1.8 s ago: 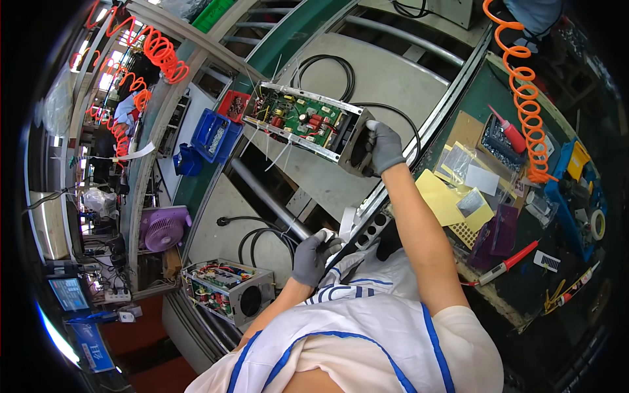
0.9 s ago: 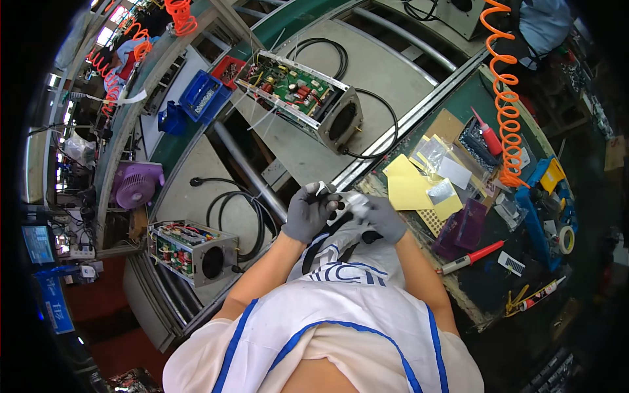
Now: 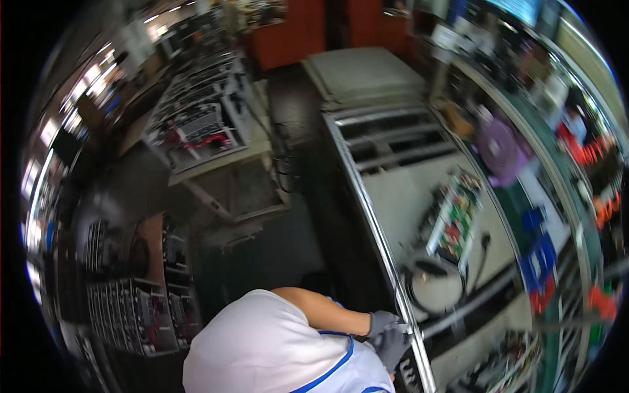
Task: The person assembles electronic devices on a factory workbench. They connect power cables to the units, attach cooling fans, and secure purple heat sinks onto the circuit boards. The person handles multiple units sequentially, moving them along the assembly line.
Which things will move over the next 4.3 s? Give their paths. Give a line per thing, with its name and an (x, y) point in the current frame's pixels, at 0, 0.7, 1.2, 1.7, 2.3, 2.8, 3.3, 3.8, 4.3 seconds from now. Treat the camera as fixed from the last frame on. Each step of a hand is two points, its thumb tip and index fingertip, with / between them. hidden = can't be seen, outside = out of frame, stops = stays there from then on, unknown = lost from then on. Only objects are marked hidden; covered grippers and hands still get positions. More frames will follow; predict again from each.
open electronic unit with fan, cable and white zip ties: (491, 365) (491, 365) (491, 365) (491, 365) (491, 365) (501, 362) (498, 349) (496, 344) (496, 344)
white backing paper strip: (403, 328) (311, 230) hidden hidden hidden hidden hidden hidden hidden
left hand: (398, 318)/(398, 327) (308, 218)/(314, 221) (347, 174)/(349, 176) (330, 265)/(330, 267) (453, 335)/(458, 334) (491, 370)/(506, 372) (492, 356)/(504, 353) (487, 358)/(505, 353) outside
right hand: (378, 337)/(385, 330) (384, 258)/(385, 256) (376, 254)/(379, 255) (360, 281)/(368, 277) (398, 385)/(402, 385) (439, 380)/(446, 390) outside outside outside

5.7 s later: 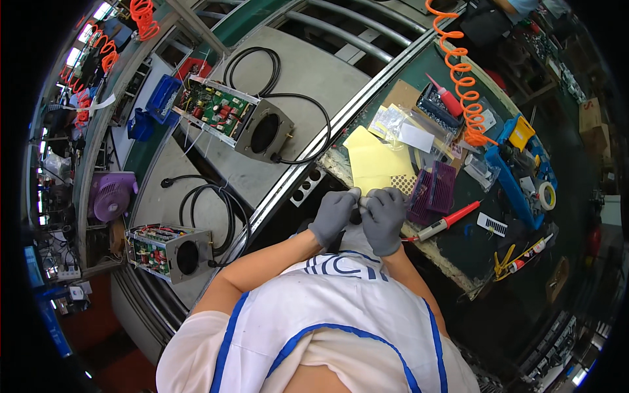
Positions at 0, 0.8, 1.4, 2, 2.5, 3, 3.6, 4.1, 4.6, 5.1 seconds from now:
open electronic unit with fan, cable and white zip ties: (231, 118) (231, 118) (231, 118) (231, 118) (231, 118) (231, 118) (231, 118) (231, 118) (238, 140) (207, 104)
small yellow backing sheet: (374, 186) (381, 192) (384, 194) (386, 196) (448, 196) (490, 213) stops
silver rating label: hidden hidden hidden (392, 210) (483, 260) (458, 222) (359, 160) (293, 74) (281, 114) (198, 27)
left hand: (356, 192)/(360, 207) (372, 215)/(369, 196) (374, 206)/(376, 199) (374, 186)/(378, 194) (449, 179)/(447, 191) (458, 211)/(458, 203) (343, 155)/(348, 152) (274, 173)/(266, 170) (264, 203)/(261, 196) (183, 137)/(200, 151)
right hand: (365, 206)/(366, 202) (376, 209)/(376, 202) (383, 207)/(387, 204) (396, 217)/(402, 215) (490, 265)/(491, 267) (467, 218)/(472, 218) (368, 162)/(366, 155) (288, 106)/(303, 84) (279, 151)/(292, 126) (200, 72)/(215, 45)

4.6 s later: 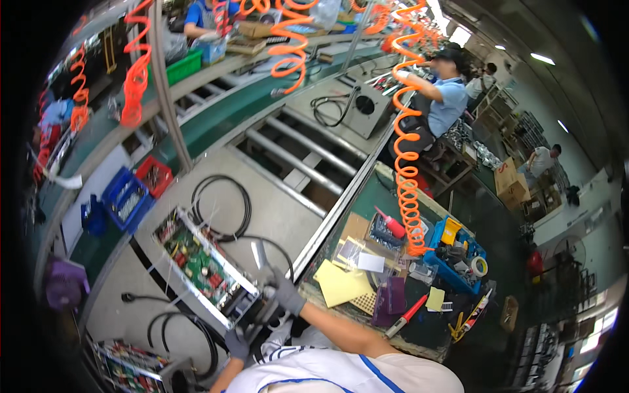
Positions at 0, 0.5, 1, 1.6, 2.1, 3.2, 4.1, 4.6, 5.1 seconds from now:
open electronic unit with fan, cable and white zip ties: (211, 272) (183, 235) (169, 211) (170, 212) (169, 212) (173, 214) (181, 249) (215, 275) (215, 275)
silver rating label: (258, 254) (205, 163) (183, 239) (183, 243) (185, 243) (187, 240) (187, 240) hidden hidden
left hand: (240, 331)/(233, 324) (165, 269)/(179, 284) (146, 236)/(166, 255) (150, 236)/(169, 253) (151, 236)/(168, 253) (150, 236)/(169, 255) (186, 284)/(186, 278) (213, 323)/(210, 322) (183, 331)/(190, 331)
right hand: (262, 291)/(267, 265) (202, 216)/(215, 185) (193, 227)/(191, 223) (192, 230)/(192, 226) (191, 231)/(195, 227) (217, 237)/(212, 217) (240, 273)/(233, 256) (353, 312)/(355, 303) (416, 324)/(416, 327)

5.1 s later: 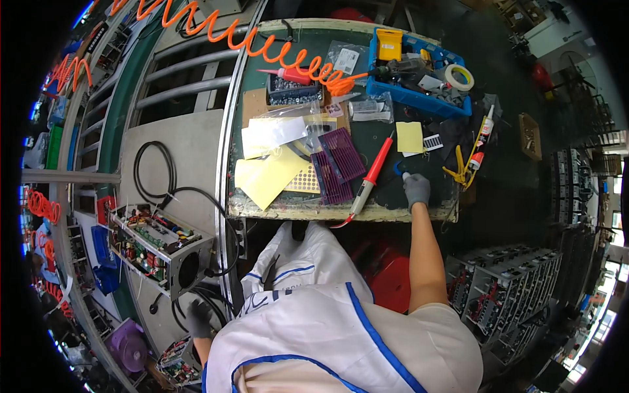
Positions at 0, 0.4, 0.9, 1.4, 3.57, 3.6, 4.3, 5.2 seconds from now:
left hand: (189, 304)/(196, 299) (252, 283)/(248, 276) (257, 291)/(255, 286) (265, 285)/(262, 281) (230, 331)/(233, 326) (228, 331)/(231, 326) (214, 314)/(211, 312) (220, 332)/(219, 328)
right hand: (405, 175)/(408, 178) (351, 168)/(351, 164) (322, 165)/(322, 156) (329, 150)/(335, 142) (208, 311)/(200, 316) (206, 310)/(200, 315) (203, 302)/(200, 303) (216, 318)/(212, 319)

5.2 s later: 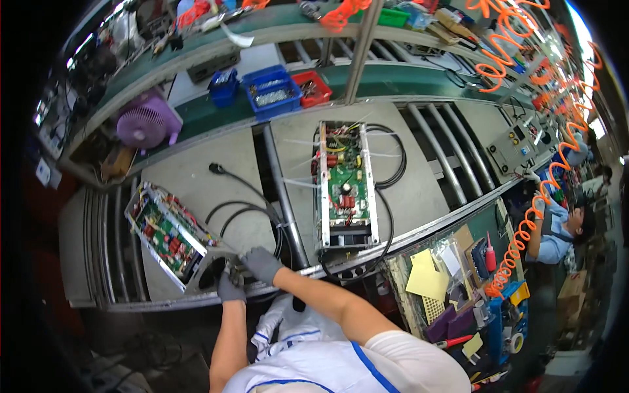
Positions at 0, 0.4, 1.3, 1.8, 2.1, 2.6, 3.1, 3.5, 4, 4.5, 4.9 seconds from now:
left hand: (225, 269)/(227, 265) (222, 266)/(224, 261) (379, 282)/(385, 270) (381, 294)/(387, 286) (378, 293)/(383, 287) (376, 291)/(380, 288) (374, 287)/(377, 287) (366, 279)/(369, 282) (313, 255)/(323, 261) (255, 280)/(271, 277) (251, 273)/(263, 269)
right hand: (249, 266)/(243, 259) (269, 279)/(261, 264) (310, 237)/(315, 230) (314, 238)/(322, 229) (312, 237)/(320, 231) (311, 233)/(318, 227) (289, 255)/(293, 249) (283, 243)/(287, 239) (278, 270)/(283, 260) (274, 258)/(274, 256) (275, 261)/(275, 260)

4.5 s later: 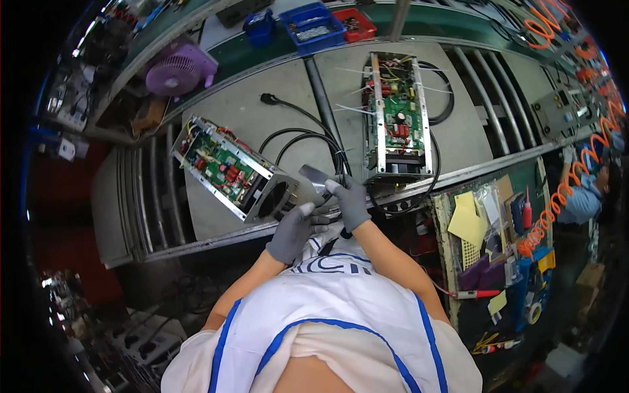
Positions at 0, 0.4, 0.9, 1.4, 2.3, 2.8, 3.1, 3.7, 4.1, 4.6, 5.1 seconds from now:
open electronic unit with fan and cable: (234, 170) (234, 170) (234, 170) (234, 170) (230, 153) (209, 131) (200, 126) stops
silver rating label: (314, 180) (315, 177) (314, 204) (308, 146) (278, 104) (255, 147) (237, 140) (222, 140) (224, 140) (219, 144) (215, 147)
left hand: (309, 204)/(325, 202) (305, 197)/(317, 194) (309, 212)/(305, 211) (296, 221)/(272, 220) (245, 200)/(251, 200) (193, 155)/(213, 171) (185, 148)/(207, 166) (181, 143)/(205, 158) stops
right hand: (329, 183)/(328, 181) (330, 186)/(330, 185) (325, 201)/(330, 173) (320, 157)/(320, 144) (269, 144)/(284, 119) (256, 133)/(259, 125) (244, 130)/(245, 125) (231, 129)/(233, 126) (232, 131)/(237, 127) (227, 140)/(235, 129) (216, 128)/(218, 134)

